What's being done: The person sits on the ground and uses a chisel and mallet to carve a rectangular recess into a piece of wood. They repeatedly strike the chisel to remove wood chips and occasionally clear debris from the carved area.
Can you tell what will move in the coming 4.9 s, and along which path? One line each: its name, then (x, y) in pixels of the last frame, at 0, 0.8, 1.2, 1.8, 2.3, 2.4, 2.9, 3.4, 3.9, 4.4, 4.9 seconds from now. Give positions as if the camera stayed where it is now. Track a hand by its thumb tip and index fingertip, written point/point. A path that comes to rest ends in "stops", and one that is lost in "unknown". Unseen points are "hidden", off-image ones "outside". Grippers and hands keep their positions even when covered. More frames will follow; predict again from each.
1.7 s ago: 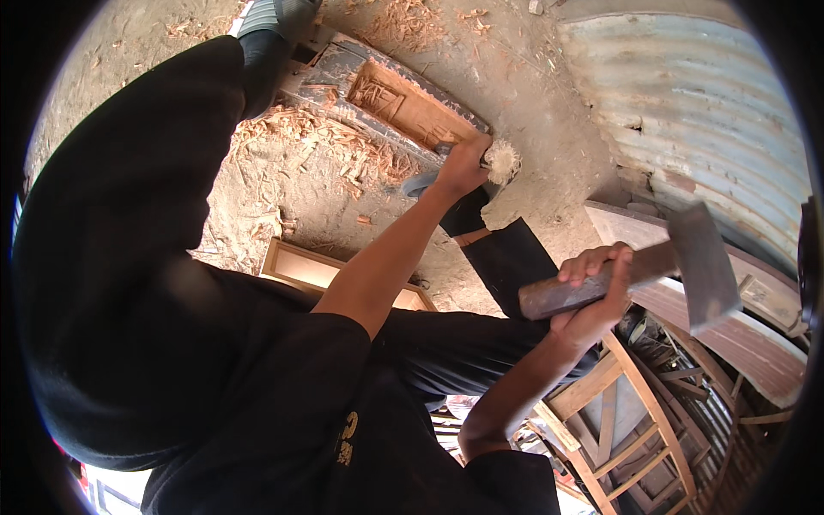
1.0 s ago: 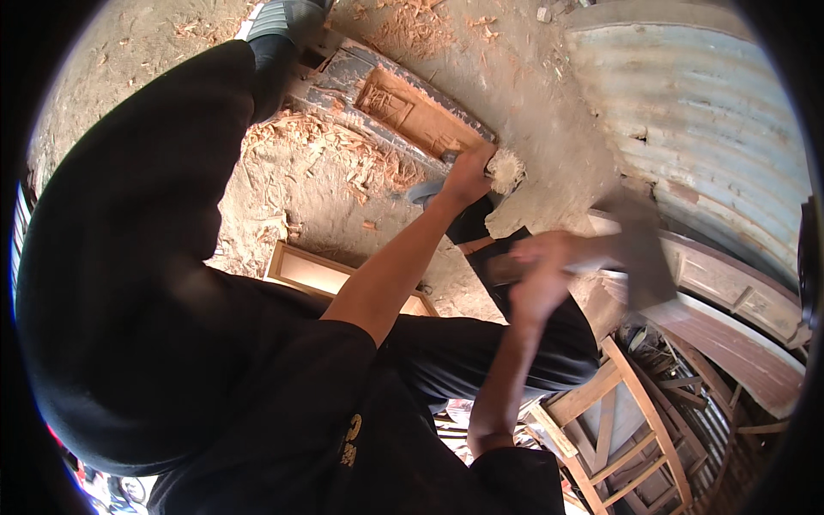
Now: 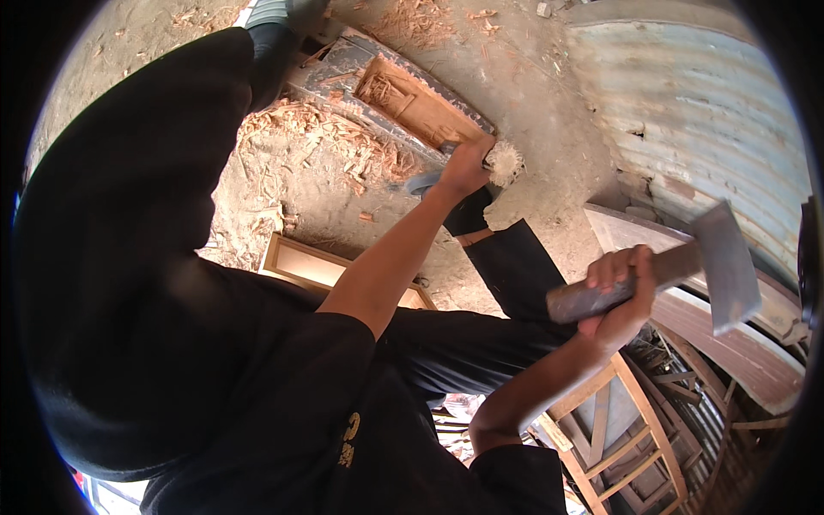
wooden-handled hatchet used as mallet: (676, 265) (549, 220) (544, 212) (637, 243) (620, 244) (595, 240) (578, 229) (522, 219) (514, 223) (512, 219) (506, 215)
chisel with frayed wooden handle: (482, 156) (498, 163) (486, 152) (483, 158) (484, 156) (484, 156) (488, 158) (488, 160) (483, 171) (508, 149) (499, 140)
left hand: (487, 167)/(492, 149) (523, 175)/(519, 161) (514, 166)/(511, 152) (495, 169)/(501, 155) (492, 166)/(496, 155) (494, 167)/(497, 156) (497, 167)/(498, 154) (499, 174)/(500, 160) (495, 178)/(498, 170) (520, 163)/(527, 146) (523, 157)/(523, 138)
right hand: (649, 249)/(635, 268) (531, 221)/(524, 229) (524, 219)/(517, 228) (590, 224)/(577, 231) (577, 232)/(569, 234) (547, 219)/(539, 232) (533, 216)/(526, 223) (498, 219)/(492, 227) (492, 221)/(489, 230) stops

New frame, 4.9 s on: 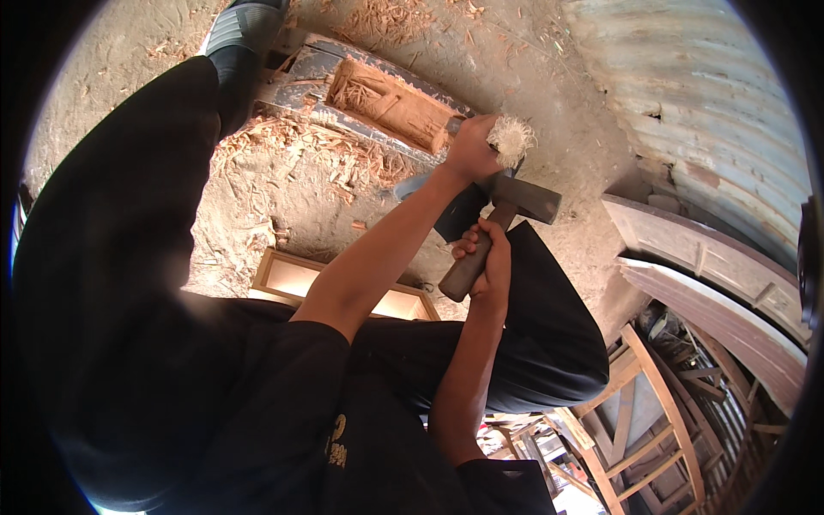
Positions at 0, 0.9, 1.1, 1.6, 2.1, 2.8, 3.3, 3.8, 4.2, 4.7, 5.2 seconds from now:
wooden-handled hatchet used as mallet: (502, 218) (499, 217) (499, 217) (579, 219) (535, 200) (604, 201) (539, 194) (558, 195) (745, 278) (665, 205) (582, 193)
left hand: (517, 151)/(516, 129) (522, 147)/(517, 125) (522, 150)/(517, 128) (525, 146)/(517, 127) (522, 149)/(515, 130) (522, 134)/(514, 119) (519, 145)/(509, 129) (523, 137)/(517, 120) stops

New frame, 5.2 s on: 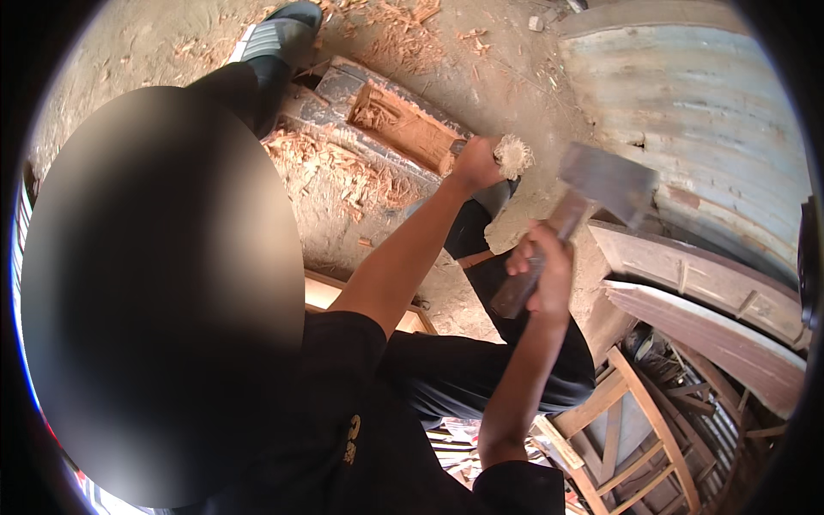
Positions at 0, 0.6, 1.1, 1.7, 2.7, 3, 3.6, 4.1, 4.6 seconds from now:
wooden-handled hatchet used as mallet: (572, 212) (544, 213) (586, 316) (566, 326) (564, 317) (563, 316) (531, 295) (526, 253) (579, 262)
chisel with frayed wooden handle: (489, 153) (485, 153) (451, 206) (374, 156) (465, 138) (458, 142) (472, 180) stops
left hand: (519, 168)/(513, 151) (511, 166)/(507, 149) (458, 227)/(469, 212) (390, 166)/(389, 148) (483, 141)/(478, 137) (476, 148)/(475, 137) (494, 194)/(497, 174) (501, 201)/(498, 166) (498, 197)/(496, 174)
right hand: (537, 221)/(534, 237) (507, 231)/(509, 244) (564, 316)/(553, 327) (546, 331)/(534, 335) (546, 323)/(538, 333) (545, 320)/(538, 331) (506, 306)/(500, 307) (484, 247)/(487, 253) (526, 242)/(516, 254)

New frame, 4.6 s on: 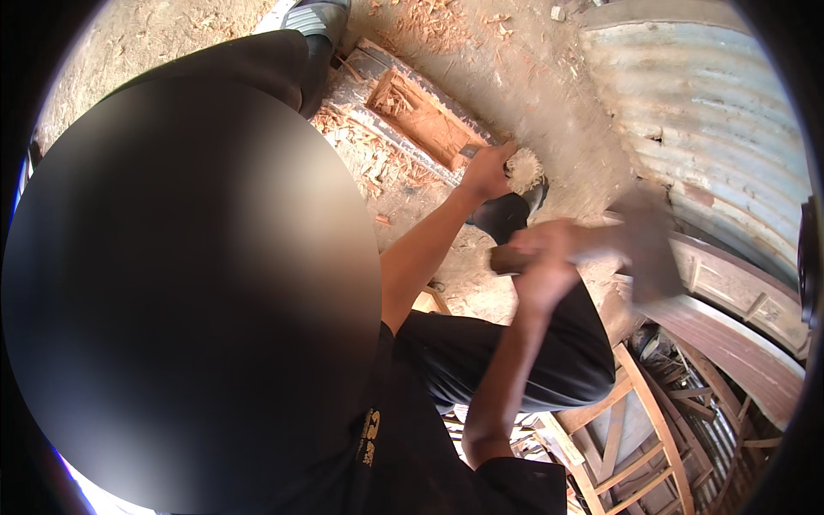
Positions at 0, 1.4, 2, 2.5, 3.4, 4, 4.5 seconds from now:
wooden-handled hatchet used as mallet: (603, 242) (532, 211) (674, 373) (648, 392) (654, 392) (662, 383) (667, 377)
chisel with frayed wooden handle: (498, 162) (497, 163) (445, 103) (361, 126) (362, 134) (358, 136) (356, 129)
wooden block with rectangular recess: (404, 113) (404, 113) (404, 113) (413, 116) (405, 126) (400, 114) (389, 105)
left hand: (520, 179)/(519, 156) (522, 180)/(518, 156) (463, 85)/(462, 79) (390, 140)/(380, 120) (386, 151)/(373, 131) stops
right hand: (551, 220)/(540, 231) (499, 218)/(492, 225) (659, 370)/(648, 374) (646, 399)/(635, 403) (651, 396)/(642, 398) (661, 384)/(652, 393) (667, 380)/(658, 385)

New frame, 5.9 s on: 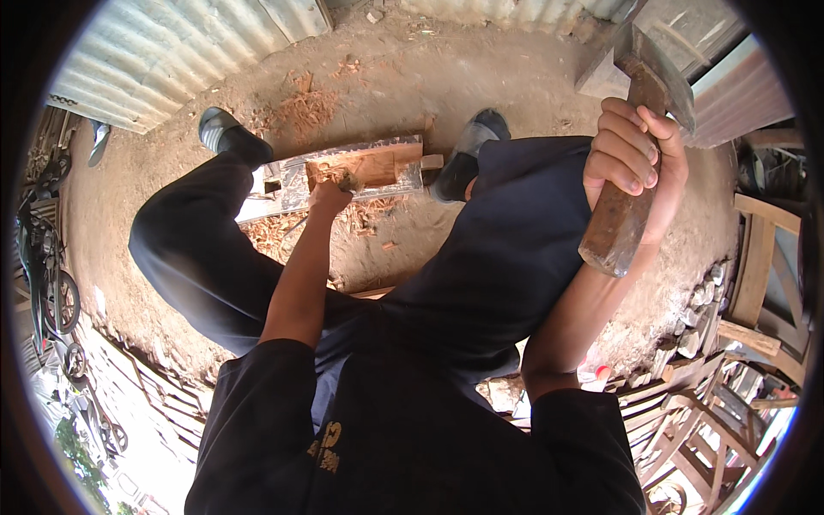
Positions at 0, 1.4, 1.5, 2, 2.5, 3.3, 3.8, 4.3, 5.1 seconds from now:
wooden-handled hatchet used as mallet: (644, 118) (653, 126) (651, 125) (648, 121) (444, 162) (411, 104) (419, 148) (456, 107) (422, 151)
chisel with frayed wooden handle: (328, 197) (371, 131) (375, 133) (377, 135) (385, 145) (404, 143) (406, 145) (420, 146) (418, 146)
left hand: (349, 195)/(334, 192) (390, 115)/(387, 117) (393, 118)/(390, 120) (398, 121)/(395, 121) (409, 137)/(404, 126) (425, 136)/(420, 128) (427, 132)/(422, 124) (434, 145)/(433, 137) (434, 137)/(428, 131)
right hand: (648, 111)/(647, 127) (669, 136)/(666, 151) (666, 135)/(664, 151) (655, 135)/(653, 154) (423, 192)/(431, 199) (393, 115)/(401, 136) (404, 169)/(414, 179) (423, 137)/(432, 153) (409, 170)/(417, 182)

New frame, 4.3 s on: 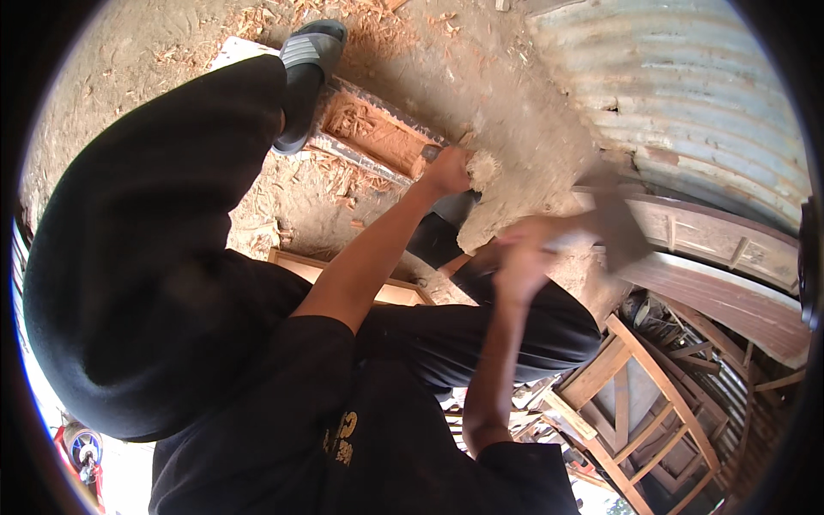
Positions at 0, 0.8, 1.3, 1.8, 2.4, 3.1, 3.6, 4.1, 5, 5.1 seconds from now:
wooden-handled hatchet used as mallet: (573, 232) (495, 205) (597, 239) (702, 275) (661, 238) (516, 223) (499, 212) (497, 217) (607, 249) (675, 302)
chisel with frayed wooden handle: (457, 162) (452, 158) (455, 154) (455, 154) (452, 154) (455, 154) (432, 81) (417, 122) (435, 155) (443, 158)
left hand: (472, 173)/(475, 165) (474, 165)/(471, 152) (479, 168)/(475, 154) (478, 167)/(472, 155) (469, 164)/(466, 154) (471, 164)/(472, 150) (458, 81)/(446, 90) (439, 119)/(436, 116) (456, 171)/(450, 150) (461, 175)/(456, 154)
right hand: (527, 219)/(519, 233) (470, 209)/(469, 224) (571, 229)/(558, 237) (677, 246)/(660, 260) (627, 228)/(613, 236) (490, 222)/(491, 231) (475, 216)/(474, 224) (475, 217)/(475, 224) (573, 244)/(562, 250) (648, 280)/(632, 285)

